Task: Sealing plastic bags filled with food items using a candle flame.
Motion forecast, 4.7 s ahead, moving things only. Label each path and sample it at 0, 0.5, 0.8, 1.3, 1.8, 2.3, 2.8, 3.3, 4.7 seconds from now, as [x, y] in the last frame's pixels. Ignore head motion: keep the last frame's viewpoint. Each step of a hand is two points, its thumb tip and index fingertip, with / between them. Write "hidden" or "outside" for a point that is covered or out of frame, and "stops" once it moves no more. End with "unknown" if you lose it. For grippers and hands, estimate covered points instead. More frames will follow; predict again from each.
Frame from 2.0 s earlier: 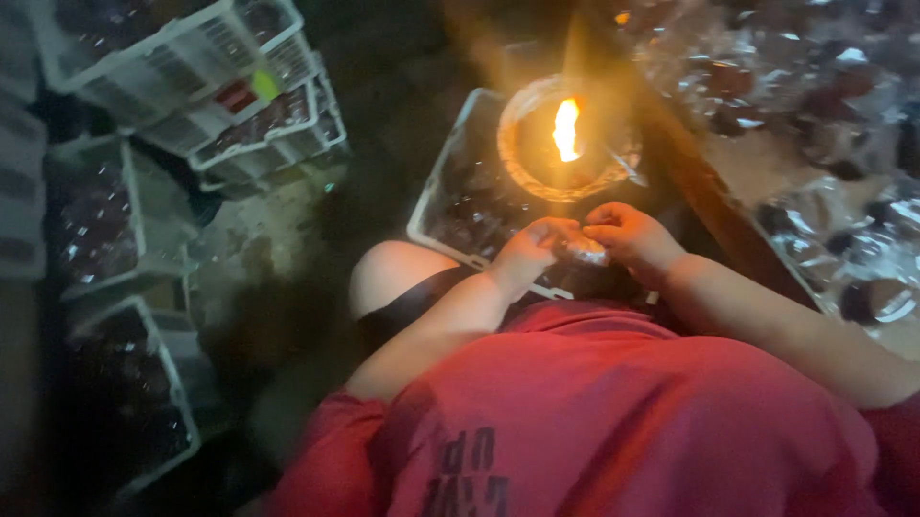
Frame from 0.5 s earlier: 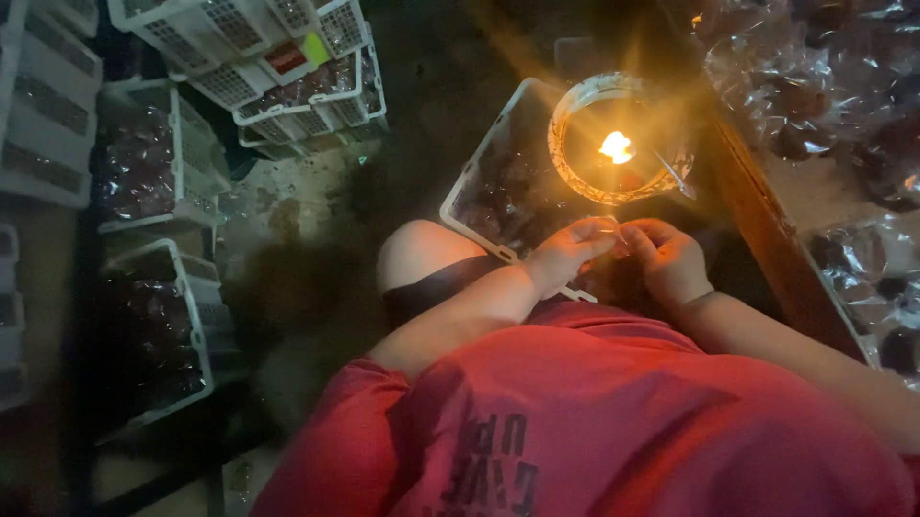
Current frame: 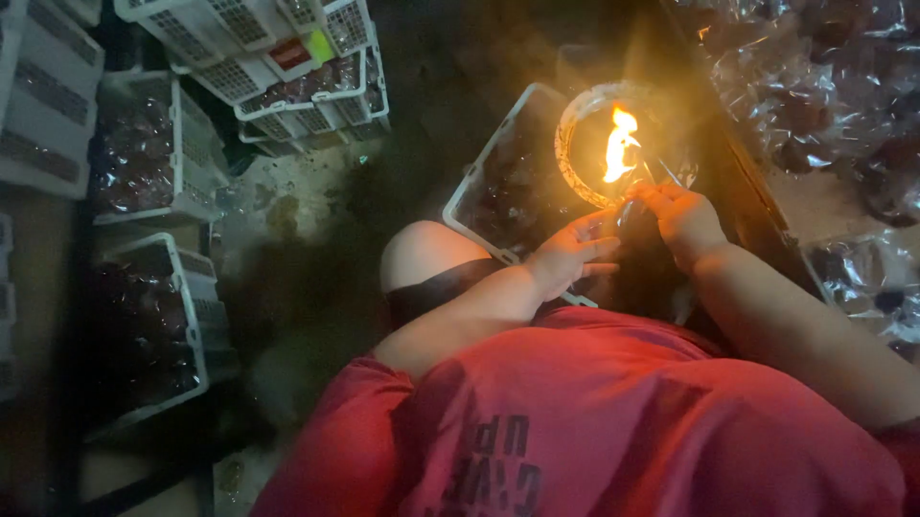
clear plastic bag of brown food: [635, 233] [620, 259] hidden hidden hidden hidden hidden hidden hidden
clear plastic bag of brown food: [851, 267] [851, 267] [838, 254] [813, 228] [623, 266] [634, 267] [610, 269] [636, 230] hidden
left hand: [622, 240]/[616, 210] [591, 267]/[615, 247] [580, 249]/[571, 220] [614, 249]/[618, 235] [619, 273]/[618, 232] [630, 244]/[635, 228] [612, 230]/[613, 226] [616, 242]/[611, 213] [595, 299]/[606, 284]
right hand: [635, 185]/[639, 200] [633, 231]/[643, 225] [785, 240]/[796, 210] [849, 216]/[807, 199] [632, 288]/[631, 227] [653, 238]/[655, 238] [622, 245]/[624, 243] [638, 187]/[645, 198] [744, 275]/[784, 229]

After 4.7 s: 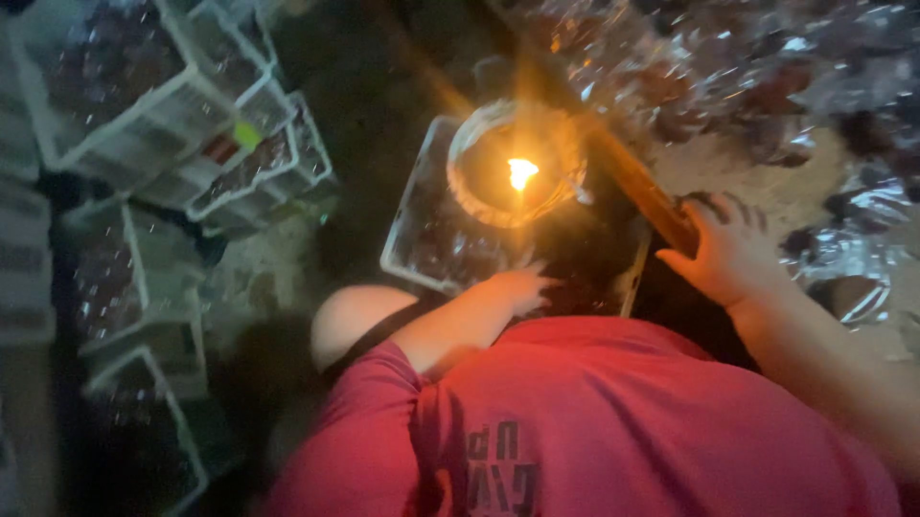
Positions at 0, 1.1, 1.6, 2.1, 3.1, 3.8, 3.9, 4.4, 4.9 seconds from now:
bunch of clear bags of brown food: hidden outside outside outside [866, 196] [785, 239] stops
clear plastic bag of brown food: hidden hidden hidden hidden hidden [860, 222] [843, 217] [807, 187] [561, 286]
left hand: [548, 308]/[558, 289] [431, 303]/[422, 303] [356, 355]/[316, 343] [354, 352]/[315, 343] [401, 361]/[382, 338] [444, 323]/[433, 304] [445, 322]/[434, 304] [489, 314]/[480, 275] [544, 259]/[547, 257]
right hand: [663, 256]/[688, 202] [751, 175]/[785, 131] unknown

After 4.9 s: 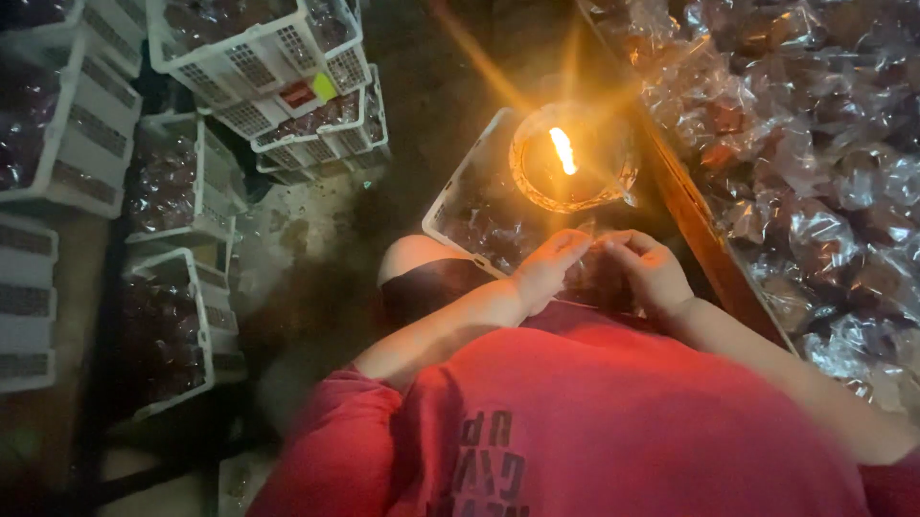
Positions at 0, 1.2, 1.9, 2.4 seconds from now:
clear plastic bag of brown food: [598, 269] [579, 267] hidden hidden
clear plastic bag of brown food: hidden [730, 216] [756, 218] [600, 245]
left hand: [589, 240]/[591, 241] [566, 269]/[574, 242] [573, 267]/[576, 245] [583, 266]/[576, 248]
right hand: [600, 246]/[601, 239] [575, 234]/[584, 244] [750, 197]/[759, 205] [617, 242]/[635, 210]

